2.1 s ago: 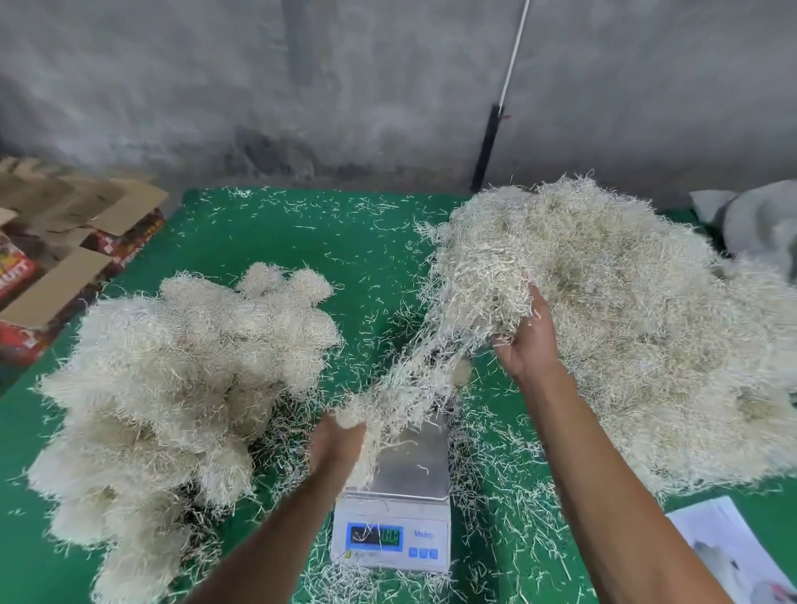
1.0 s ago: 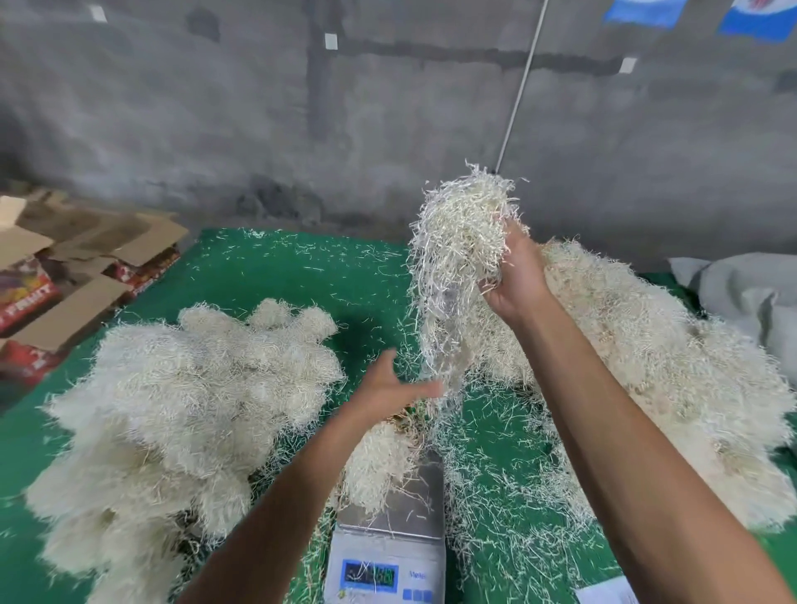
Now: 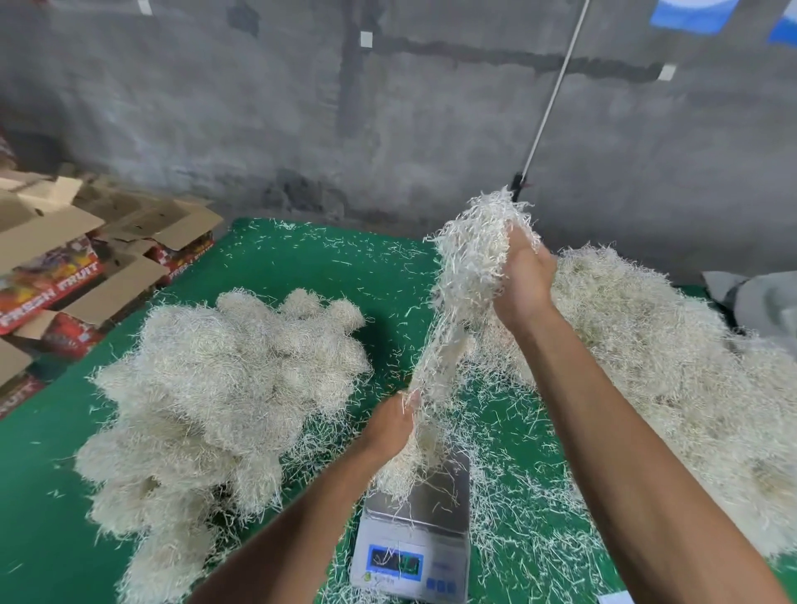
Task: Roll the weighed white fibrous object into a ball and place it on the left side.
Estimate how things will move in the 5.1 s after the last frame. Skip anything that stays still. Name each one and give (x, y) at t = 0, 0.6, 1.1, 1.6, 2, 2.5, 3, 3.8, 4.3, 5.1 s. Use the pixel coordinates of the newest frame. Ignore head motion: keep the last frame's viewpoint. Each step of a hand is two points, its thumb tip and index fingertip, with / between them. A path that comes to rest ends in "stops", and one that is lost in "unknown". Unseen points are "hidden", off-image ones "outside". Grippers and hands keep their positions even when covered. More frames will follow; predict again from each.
white shredded fiber portion: (408, 458) (408, 455) (408, 455) (436, 457) (423, 457) (411, 452) (424, 450) (418, 460) stops
large white fiber clump: (477, 253) (493, 311) (508, 334) (517, 359) (566, 346) (577, 389) (580, 360) hidden hidden hidden
left hand: (402, 411)/(406, 404) (453, 413)/(434, 364) (478, 356)/(488, 335) (484, 401)/(468, 421) (417, 416)/(423, 423) (390, 421)/(396, 422) (433, 440)/(422, 407) (407, 424)/(398, 409) (395, 430)/(383, 417) (433, 452)/(414, 419)
right hand: (504, 230)/(515, 240) (520, 282)/(513, 296) (493, 337)/(529, 330) (529, 341)/(538, 361) (580, 351)/(560, 355) (585, 382)/(562, 381) (579, 394)/(571, 391) (479, 436)/(471, 441) (474, 434)/(469, 437) (434, 419)/(431, 424)

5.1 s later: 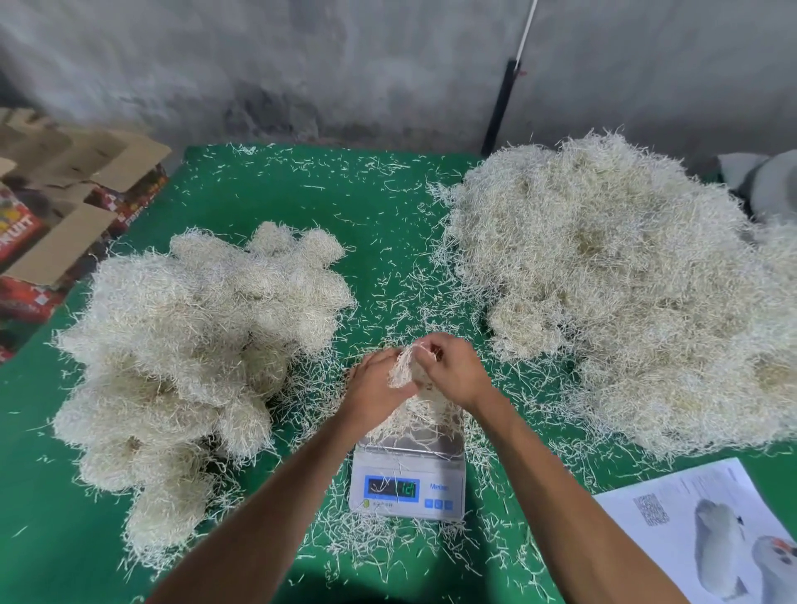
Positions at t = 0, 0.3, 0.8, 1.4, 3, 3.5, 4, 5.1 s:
white shredded fiber portion: (406, 399) (414, 395) (412, 401) (419, 393) (360, 367) (324, 345) (283, 320) (275, 289)
small white fiber tuft: (406, 364) (416, 291) (465, 191) (540, 219) hidden hidden hidden hidden
left hand: (422, 385)/(400, 352) (421, 368)/(402, 370) (411, 394)/(388, 378) (432, 381)/(398, 344) (343, 346)/(371, 364) unknown
right hand: (419, 351)/(417, 357) (432, 261)/(428, 279) (483, 179)/(476, 181) (541, 208)/(539, 210) (356, 358)/(356, 363) unknown

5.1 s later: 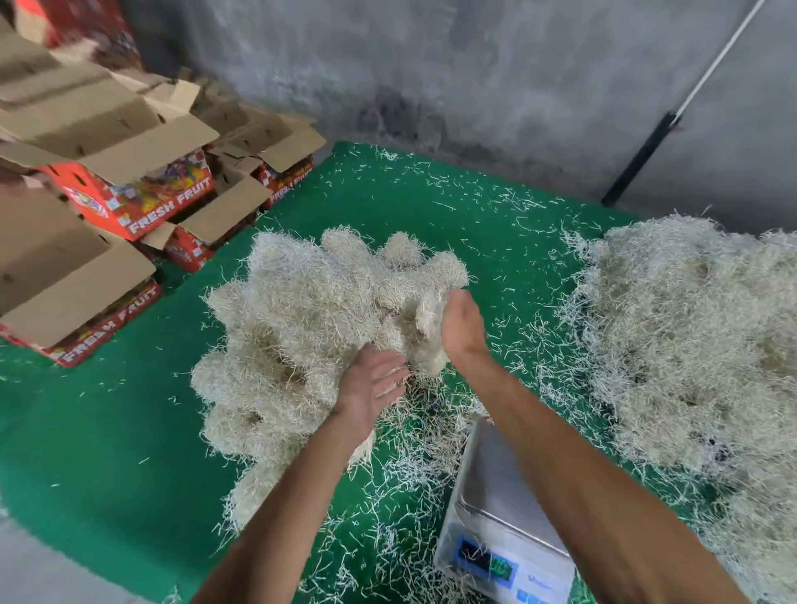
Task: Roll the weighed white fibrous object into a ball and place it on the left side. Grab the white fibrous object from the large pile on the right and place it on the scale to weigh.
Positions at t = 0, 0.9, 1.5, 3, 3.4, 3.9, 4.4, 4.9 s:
white shredded fiber portion: (660, 436) (660, 436) (659, 421) (542, 427) (528, 469) (528, 469) (528, 469) (535, 462)
left hand: (369, 346)/(395, 358) (586, 380)/(582, 377) (669, 396)/(641, 359) (506, 393)/(505, 405) (487, 443)/(487, 466) (502, 469)/(493, 479) (502, 462)/(490, 459) (590, 491)/(524, 408)
right hand: (454, 293)/(439, 314) (626, 388)/(625, 373) (685, 415)/(697, 419) (572, 439)/(591, 427) (608, 464)/(587, 485) (595, 496)/(590, 510) (599, 496)/(591, 507) (558, 509)/(564, 481)

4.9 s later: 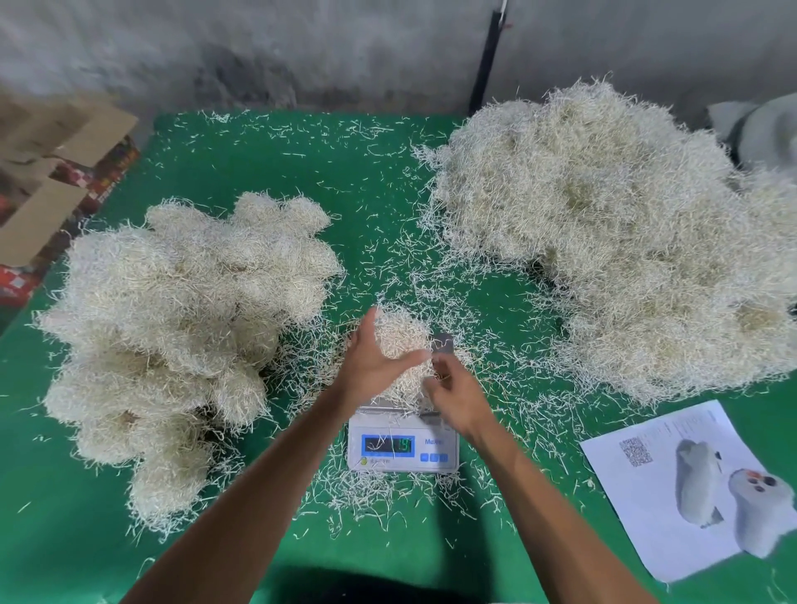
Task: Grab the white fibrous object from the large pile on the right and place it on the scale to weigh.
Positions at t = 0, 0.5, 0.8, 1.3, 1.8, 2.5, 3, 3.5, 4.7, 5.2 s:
white shredded fiber portion: (401, 349) (382, 311) (330, 285) (287, 270) (344, 267) (402, 329) (390, 357) (390, 357) (281, 349) (266, 290)
small white fiber tuft: hidden hidden (403, 226) (429, 294) (522, 274) hidden hidden hidden hidden hidden
left hand: (431, 349)/(376, 306) (396, 331)/(385, 285) (304, 309)/(328, 263) (282, 268)/(285, 247) (354, 263)/(344, 243) (417, 320)/(403, 297) (350, 351)/(347, 347) (342, 351)/(341, 345) unknown
right hand: (426, 377)/(429, 355) (404, 286)/(405, 292) (432, 213)/(430, 232) (446, 289)/(452, 297) (541, 266)/(541, 275) (404, 306)/(413, 301) (439, 339)/(452, 375) (447, 338)/(471, 335) (263, 340)/(271, 352) (241, 282)/(257, 261)

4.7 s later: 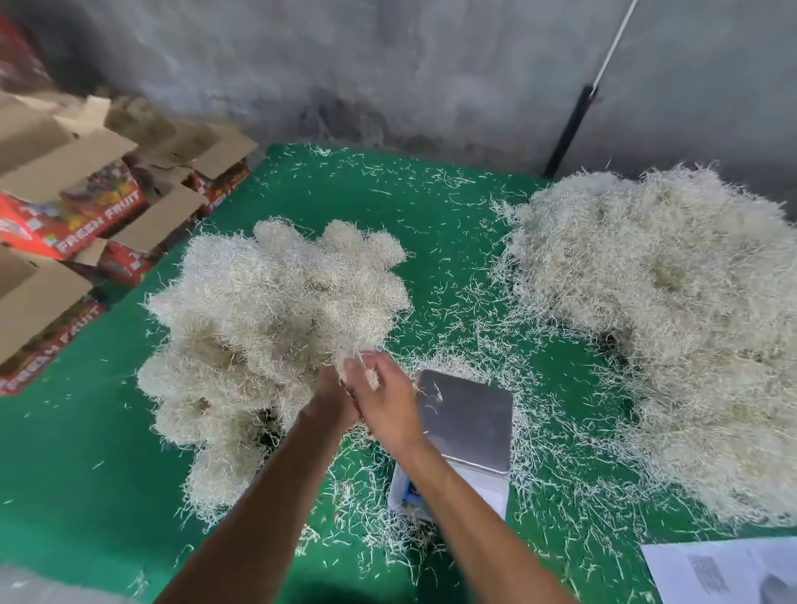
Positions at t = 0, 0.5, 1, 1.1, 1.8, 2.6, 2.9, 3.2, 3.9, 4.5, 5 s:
white shredded fiber portion: (359, 374) (362, 317) (341, 313) (330, 325) (320, 270) (314, 283) hidden hidden hidden hidden hidden
white shredded fiber portion: hidden hidden hidden hidden hidden hidden hidden hidden (714, 267) (705, 219) (547, 261)
right hand: (345, 362)/(347, 374) (343, 306)/(357, 289) (351, 320)/(340, 313) (330, 316)/(324, 295) (326, 259)/(341, 238) (356, 293)/(357, 271) (474, 303)/(486, 280) (641, 355)/(659, 344) (718, 286)/(747, 252) (728, 230)/(759, 202) (614, 231)/(595, 232)

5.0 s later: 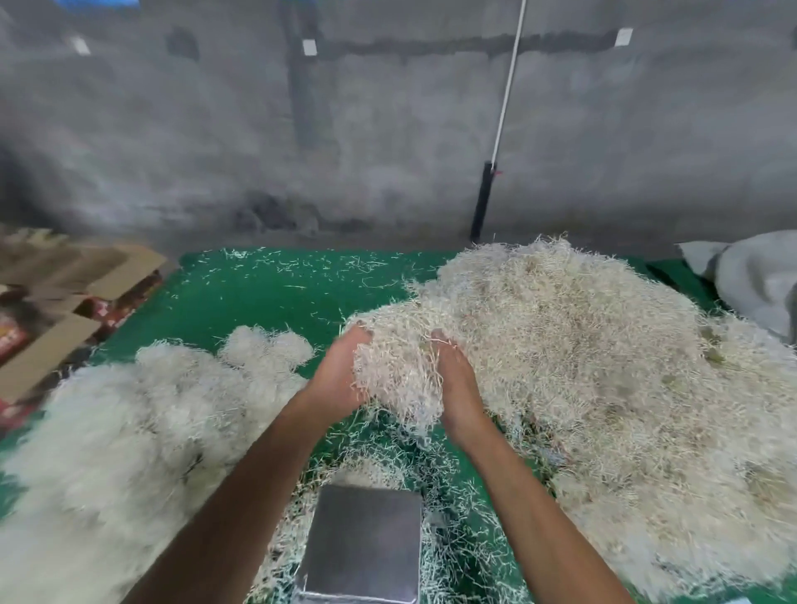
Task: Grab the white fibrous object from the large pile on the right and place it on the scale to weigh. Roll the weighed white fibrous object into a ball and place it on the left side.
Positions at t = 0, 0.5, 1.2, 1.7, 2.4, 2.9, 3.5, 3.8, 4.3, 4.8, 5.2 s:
white shredded fiber portion: (401, 361) (351, 457) (343, 537) (340, 539) (340, 539) (322, 519) (359, 538) (353, 540) (353, 540) (353, 540) (342, 537)
loose white fiber clump: hidden hidden hidden hidden hidden hidden (330, 384) (371, 403) (532, 420) (505, 481) (505, 481)
left hand: (368, 380)/(374, 341) (305, 459)/(301, 435) (317, 513)/(305, 525) (275, 556)/(273, 544) (271, 580)/(278, 562) (321, 546)/(293, 470) (351, 527)/(335, 503) (352, 464)/(328, 431) (355, 487)/(346, 463) (317, 525)/(302, 507) (310, 556)/(294, 518)
right hand: (435, 334)/(443, 325) (383, 423)/(390, 446) (384, 537)/(393, 527) (396, 565)/(392, 567) (352, 560)/(380, 527) (314, 487)/(341, 493) (384, 353)/(381, 384) (405, 407)/(413, 403) (524, 447)/(515, 462) (447, 533)/(440, 525) (388, 519)/(395, 511)

